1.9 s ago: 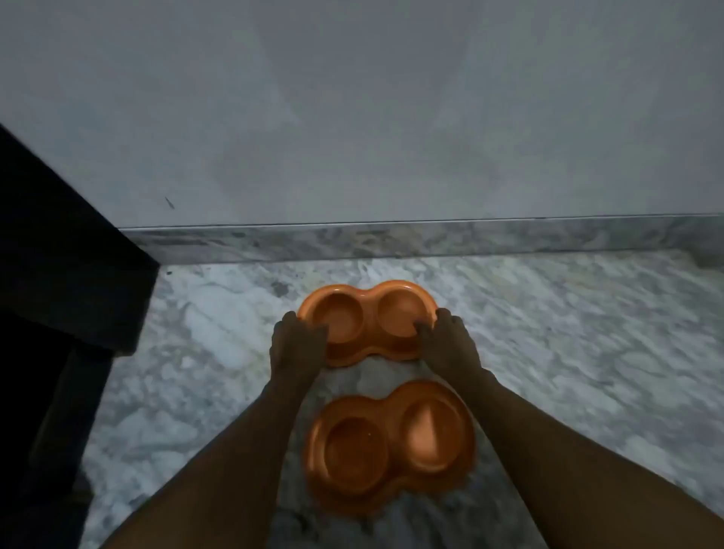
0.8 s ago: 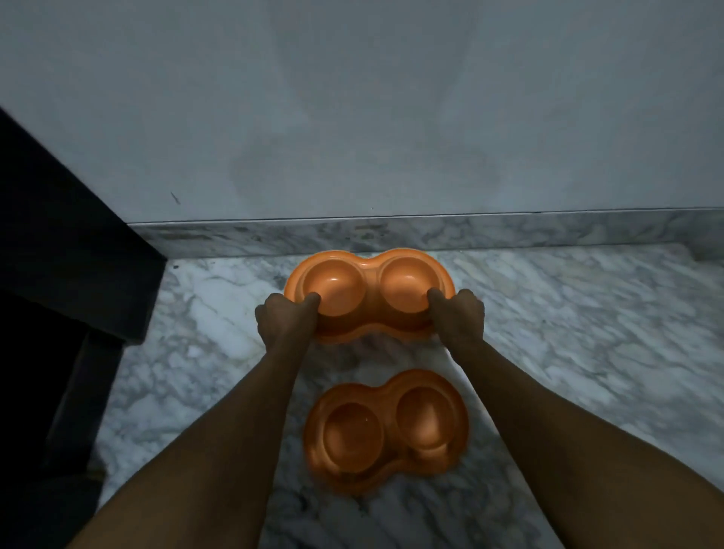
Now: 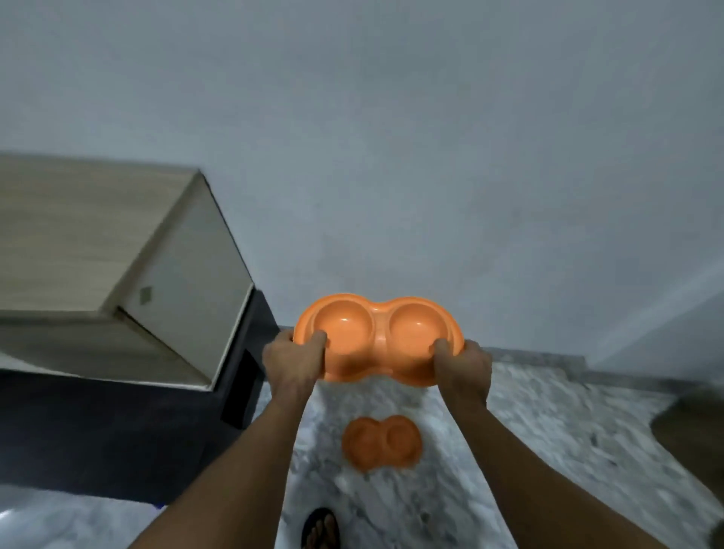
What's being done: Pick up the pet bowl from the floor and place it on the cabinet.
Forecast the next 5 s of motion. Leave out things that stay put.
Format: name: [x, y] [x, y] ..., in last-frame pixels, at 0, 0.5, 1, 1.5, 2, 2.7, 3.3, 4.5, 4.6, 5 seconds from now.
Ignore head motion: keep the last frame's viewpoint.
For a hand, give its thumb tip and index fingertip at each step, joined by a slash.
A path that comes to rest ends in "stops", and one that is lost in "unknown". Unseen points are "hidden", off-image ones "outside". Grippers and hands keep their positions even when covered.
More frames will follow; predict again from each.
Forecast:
orange double pet bowl: [379, 338] [266, 397] outside outside outside outside outside outside stops
left hand: [321, 331]/[312, 336] [83, 487]/[82, 478] unknown
right hand: [442, 337]/[449, 352] [373, 374]/[394, 372] outside outside outside outside outside outside outside outside

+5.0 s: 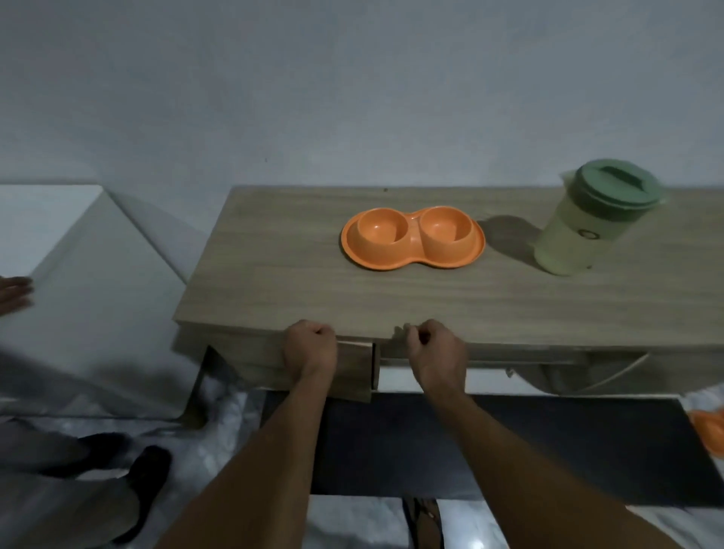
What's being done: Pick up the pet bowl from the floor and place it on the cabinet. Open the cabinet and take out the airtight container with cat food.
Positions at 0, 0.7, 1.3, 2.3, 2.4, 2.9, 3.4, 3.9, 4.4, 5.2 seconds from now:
wooden cabinet door: [285, 366] [284, 369] [280, 390] [159, 438] [152, 436] [154, 437] [140, 436] stops
clear plastic cat food container: hidden hidden [300, 346] [300, 346] [300, 346] [300, 346] [300, 346] [303, 346] [305, 346] [292, 401]
clear container lid with blue seal and sticker: hidden hidden hidden [290, 341] [290, 341] [290, 341] [290, 341] [302, 340] [304, 339] [290, 393]
left hand: [321, 328]/[323, 330] [320, 347]/[314, 341] [315, 390]/[305, 390] [88, 520]/[47, 493] [79, 521]/[37, 486] [77, 515]/[34, 479] [255, 389]/[243, 364] [275, 353]/[263, 345] [282, 351]/[271, 346] [256, 414]/[256, 415]
right hand: [410, 323]/[413, 339] [358, 348]/[362, 356] [368, 407]/[354, 407] [139, 453]/[96, 438] [125, 451]/[84, 434] [151, 462]/[104, 422] [315, 379]/[321, 353] [332, 353]/[336, 354] [339, 351]/[333, 345] [325, 388]/[327, 389]

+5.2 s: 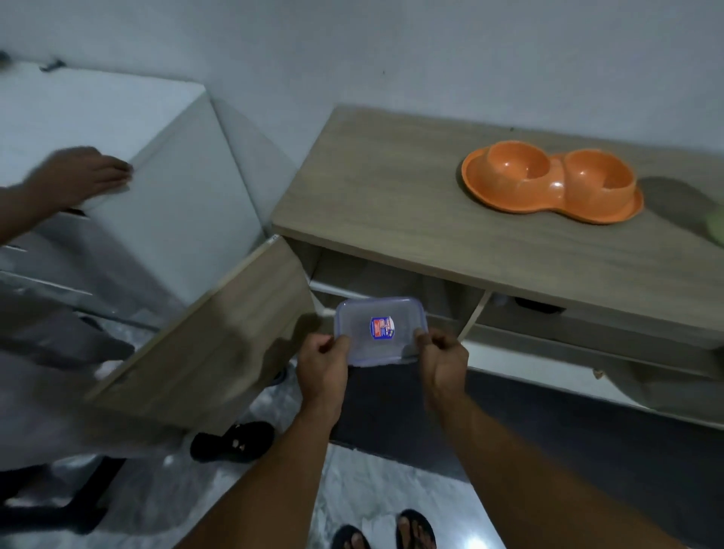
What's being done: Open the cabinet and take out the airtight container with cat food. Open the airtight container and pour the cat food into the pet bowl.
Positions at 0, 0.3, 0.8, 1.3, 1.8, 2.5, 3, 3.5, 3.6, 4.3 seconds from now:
clear plastic cat food container: [381, 337] [375, 302] [394, 207] [395, 173] [382, 143] [379, 133] stops
clear container lid with blue seal and sticker: [381, 328] [375, 288] [392, 191] [391, 165] [381, 138] [381, 136] [381, 139] [377, 134] [377, 136] [380, 126]
left hand: [342, 342]/[341, 343] [323, 293]/[319, 296] [356, 198]/[349, 202] [371, 167]/[357, 182] [363, 135]/[340, 151] [362, 134]/[338, 146] [353, 135]/[342, 143] [356, 127]/[343, 140] [356, 128]/[334, 143] [351, 127]/[344, 134]
right hand: [417, 332]/[418, 334] [423, 279]/[430, 299] [435, 179]/[444, 186] [428, 153]/[428, 162] [407, 133]/[413, 135] [409, 134]/[416, 136] [373, 99]/[383, 121] [367, 80]/[374, 98] [370, 99]/[372, 105] [381, 143]/[398, 148]

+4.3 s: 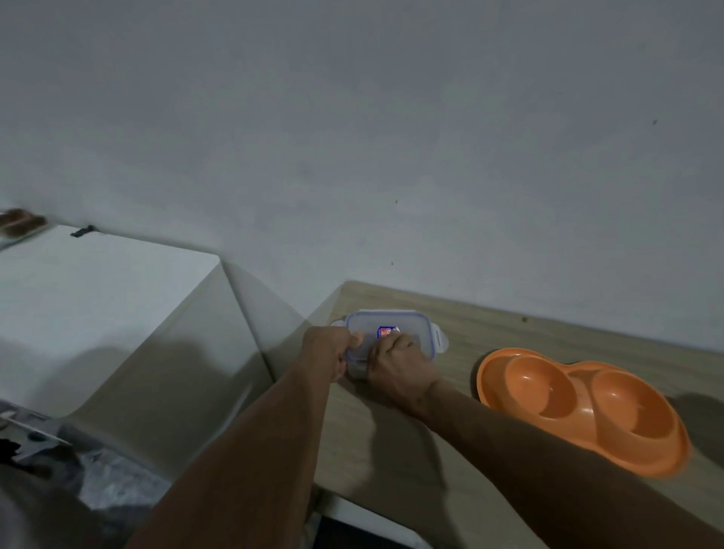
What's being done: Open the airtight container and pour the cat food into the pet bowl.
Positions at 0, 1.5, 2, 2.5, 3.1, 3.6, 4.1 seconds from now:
clear plastic cat food container: [387, 345] [387, 345] [387, 345] [387, 345] [386, 343] [485, 331] [619, 361]
clear container lid with blue seal and sticker: [388, 334] [403, 418] [398, 455] [399, 455] [398, 449] stops
left hand: [358, 337]/[351, 334] [359, 410]/[330, 406] [336, 436]/[316, 436] [335, 403]/[325, 404] [350, 346]/[340, 338] [436, 330]/[428, 332] [544, 372]/[559, 376]
right hand: [389, 364]/[407, 363] [457, 404]/[462, 408] [450, 431]/[464, 436] [454, 415]/[458, 429] [424, 346]/[424, 358] [519, 335]/[521, 345] [650, 352]/[618, 352]

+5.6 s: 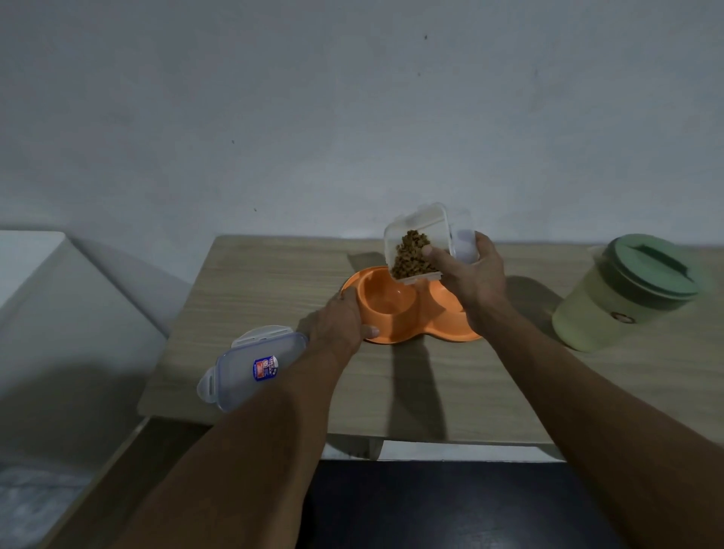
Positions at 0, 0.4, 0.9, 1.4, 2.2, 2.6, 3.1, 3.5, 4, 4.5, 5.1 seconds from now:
clear plastic cat food container: [428, 243] [429, 244] [432, 244] [434, 244] [437, 252] [437, 251] [445, 260] [406, 263] [330, 266] [268, 283] [265, 280]
left hand: [378, 331]/[359, 288] [380, 329]/[359, 288] [381, 330]/[360, 290] [383, 333]/[360, 291] [378, 330]/[358, 289] [378, 330]/[355, 290] [369, 261]/[366, 273] [372, 244]/[373, 248] [293, 254]/[298, 270] [228, 295]/[233, 293] [216, 238]/[220, 236]
right hand: [424, 247]/[451, 233] [425, 248]/[452, 234] [430, 248]/[456, 236] [430, 250]/[458, 238] [429, 251]/[463, 237] [428, 252]/[463, 240] [478, 241]/[460, 261] [448, 245]/[421, 275] [368, 273]/[366, 272] [301, 283]/[299, 281] [339, 250]/[335, 270]

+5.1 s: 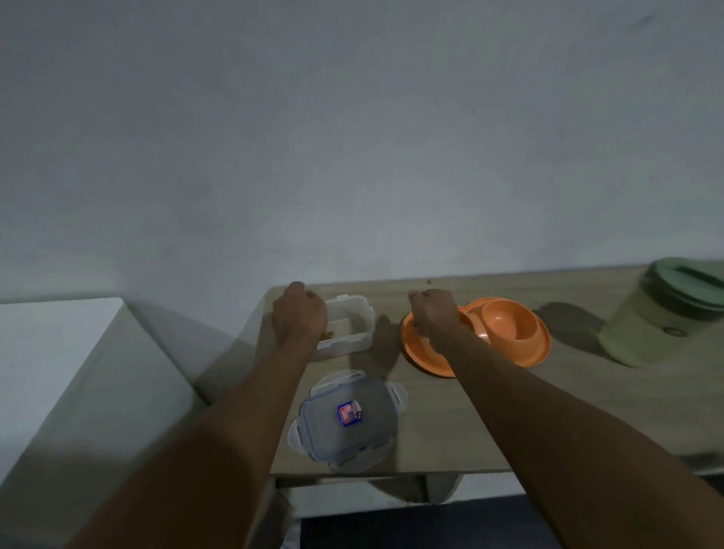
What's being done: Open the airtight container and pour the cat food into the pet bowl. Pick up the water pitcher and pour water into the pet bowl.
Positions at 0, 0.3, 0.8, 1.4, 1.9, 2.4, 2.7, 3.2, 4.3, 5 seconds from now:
water pitcher with green lid: [665, 314] [665, 314] [665, 314] [665, 314] [656, 319] [643, 315] [628, 305] [614, 322] [598, 325] [594, 324]
left hand: [301, 291]/[299, 288] [418, 260]/[410, 266] [638, 278]/[615, 271] [670, 269]/[646, 286] [675, 280]/[661, 282] [630, 295]/[652, 283] [605, 344]/[621, 326] [647, 355]/[625, 342] [609, 367]/[600, 350] [599, 363]/[605, 352]
right hand: [409, 292]/[408, 311] [552, 274]/[546, 288] outside outside outside/[718, 308] outside [714, 251]/[717, 278] [672, 254]/[672, 285] [619, 253]/[628, 278] [611, 252]/[617, 274]

